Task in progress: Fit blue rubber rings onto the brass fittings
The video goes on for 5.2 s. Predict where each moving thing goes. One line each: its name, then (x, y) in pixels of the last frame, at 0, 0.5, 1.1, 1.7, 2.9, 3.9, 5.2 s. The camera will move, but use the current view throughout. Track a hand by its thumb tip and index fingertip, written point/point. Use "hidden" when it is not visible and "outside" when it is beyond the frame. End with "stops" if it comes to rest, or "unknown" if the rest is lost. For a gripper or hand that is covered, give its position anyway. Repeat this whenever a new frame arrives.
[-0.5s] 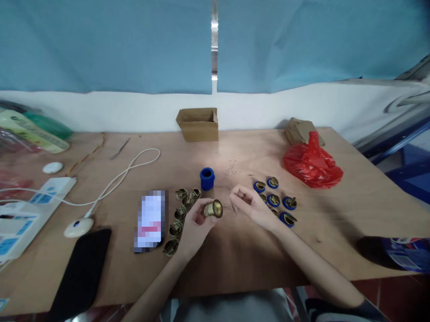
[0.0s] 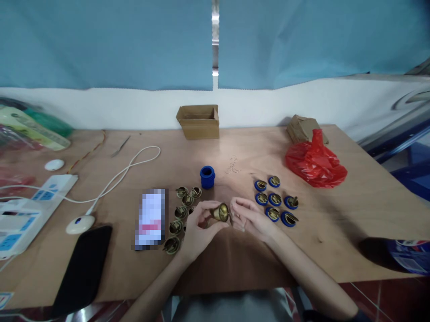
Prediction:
blue rubber ring: (207, 171) (207, 171) (207, 171) (207, 171) (207, 171) (207, 171) (224, 198)
left hand: (226, 221)/(218, 208) (223, 220)/(222, 211) (226, 223)/(227, 210) (225, 223)/(228, 213) (225, 223)/(228, 212) (225, 219)/(220, 204) (225, 222)/(222, 208)
right hand: (232, 204)/(235, 214) (226, 215)/(232, 218) (228, 217)/(237, 220) (229, 220)/(237, 221) (229, 219)/(236, 221) (233, 206)/(234, 202) (225, 206)/(221, 194)

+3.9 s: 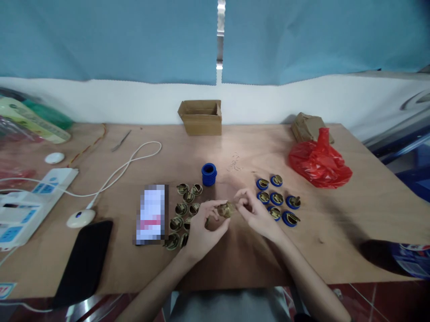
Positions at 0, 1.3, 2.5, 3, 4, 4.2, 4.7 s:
blue rubber ring: (209, 168) (227, 197) (231, 209) (231, 209) (230, 214) (229, 215) (230, 209)
right hand: (235, 204)/(236, 200) (227, 205)/(223, 192) (231, 218)/(228, 206) (232, 218)/(228, 204) (236, 211)/(236, 207) (236, 211)/(238, 208) (238, 211)/(241, 204)

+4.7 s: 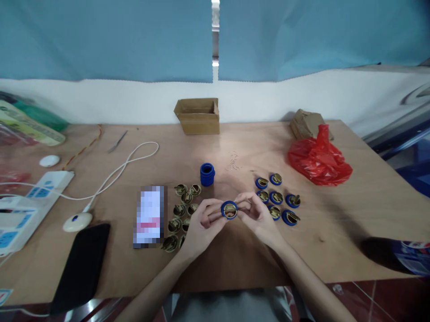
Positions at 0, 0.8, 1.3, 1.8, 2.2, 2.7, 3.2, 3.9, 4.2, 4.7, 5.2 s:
brass fitting: (229, 210) (252, 195) (262, 172) stops
blue rubber ring: (229, 209) (252, 195) (262, 174) stops
brass fitting: (208, 207) (208, 207) (208, 207) (210, 205) (211, 204) (222, 200) (232, 209) (233, 201) (233, 203) stops
blue rubber ring: (207, 168) (207, 168) (207, 168) (207, 168) (208, 164) (243, 192) (232, 209) (232, 201) stops
left hand: (228, 217)/(221, 204) (231, 225)/(239, 216) (234, 234)/(240, 233) (211, 206)/(210, 196) (210, 208)/(213, 198) (225, 203)/(227, 191) (235, 214)/(235, 204) (228, 206)/(231, 193) (228, 205)/(230, 193) (227, 205)/(228, 195) (228, 206)/(230, 197)
right hand: (236, 212)/(240, 204) (257, 195)/(254, 199) (268, 168)/(268, 170) (214, 176)/(212, 163) (207, 169)/(206, 158) (243, 197)/(244, 185) (232, 217)/(232, 202) (233, 210)/(231, 191) (234, 211)/(231, 193) (242, 202)/(233, 195) (240, 204)/(233, 196)

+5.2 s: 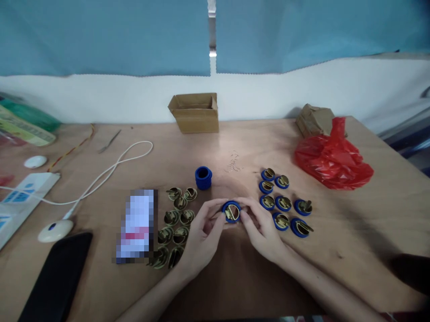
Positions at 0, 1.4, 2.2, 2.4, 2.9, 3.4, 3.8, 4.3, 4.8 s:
brass fitting: (232, 213) (232, 212) (234, 216) (232, 216) (232, 216) (231, 213) (228, 212) (223, 210) (232, 222)
blue rubber ring: (232, 211) (231, 208) (234, 211) (232, 210) (231, 208) (231, 207) (228, 209) (223, 212) (232, 224)
left hand: (227, 214)/(228, 204) (229, 213)/(234, 208) (225, 213)/(233, 209) (222, 212)/(230, 207) (222, 210)/(229, 205) (225, 212)/(228, 204) (225, 213)/(228, 208) (229, 218)/(226, 208) (233, 228)/(237, 216)
right hand: (241, 212)/(232, 202) (239, 208)/(236, 211) (243, 211)/(243, 224) (241, 211)/(242, 224) (241, 209)/(234, 211) (239, 211)/(232, 204) (237, 213)/(229, 208) (235, 219)/(228, 207) (256, 194)/(249, 190)

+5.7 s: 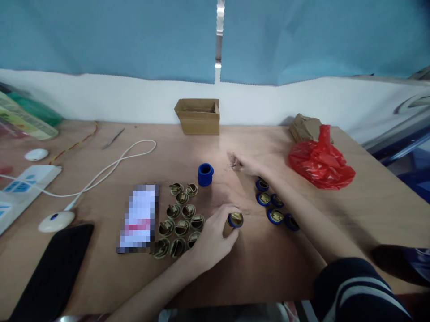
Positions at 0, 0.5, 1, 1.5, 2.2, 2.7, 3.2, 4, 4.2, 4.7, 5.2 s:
brass fitting: (236, 218) (229, 210) (236, 219) (231, 214) (236, 215) (235, 214) (234, 213) (232, 215) (232, 214) (231, 212) (229, 208)
blue rubber ring: (235, 220) (229, 212) (236, 221) (232, 216) (236, 216) (235, 215) (233, 214) (232, 215) (232, 215) (231, 213) (229, 208)
left hand: (233, 226)/(242, 217) (234, 218)/(235, 206) (239, 227)/(242, 223) (236, 221)/(242, 213) (243, 226)/(233, 201) (238, 221)/(236, 203) (236, 220)/(235, 205) (232, 220)/(236, 205) (233, 218)/(234, 205) (234, 219)/(233, 206) (229, 211)/(231, 199)
right hand: (236, 168)/(234, 165) (235, 170)/(244, 171) (243, 194)/(246, 200) (242, 197)/(241, 203) (243, 196)/(247, 207) (237, 204)/(245, 214) (237, 206)/(243, 213) (234, 208)/(240, 212) (233, 209)/(241, 215) (234, 208)/(241, 215) (236, 199)/(237, 206)

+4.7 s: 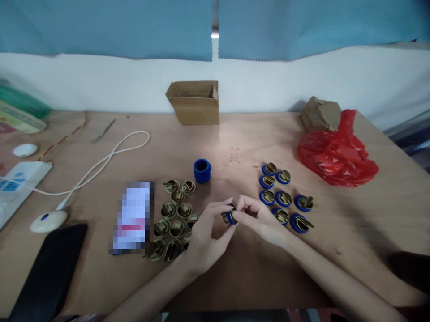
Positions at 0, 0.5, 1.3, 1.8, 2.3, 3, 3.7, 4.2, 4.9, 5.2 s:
brass fitting: (230, 216) (228, 210) (230, 211) (233, 211) (228, 218) (237, 203) (303, 183) stops
blue rubber ring: (230, 216) (228, 211) (230, 212) (231, 212) (231, 216) (236, 203) (302, 185) stops
brass fitting: (192, 220) (192, 220) (192, 220) (192, 220) (192, 220) (192, 220) (192, 220) (192, 220) (199, 224) (214, 226)
left hand: (233, 222)/(232, 208) (227, 215)/(230, 201) (231, 217)/(230, 201) (235, 220)/(229, 200) (231, 221)/(235, 205) (230, 220)/(229, 196) (234, 223)/(236, 207) (234, 223)/(237, 212) (199, 222)/(197, 221) (208, 227)/(218, 218)
right hand: (232, 213)/(241, 218) (235, 201)/(237, 208) (234, 203)/(236, 211) (234, 203)/(237, 201) (244, 199)/(246, 196) (239, 203)/(240, 209) (310, 179)/(310, 184) (287, 169)/(287, 170) (236, 164)/(236, 158) (229, 163)/(229, 157)

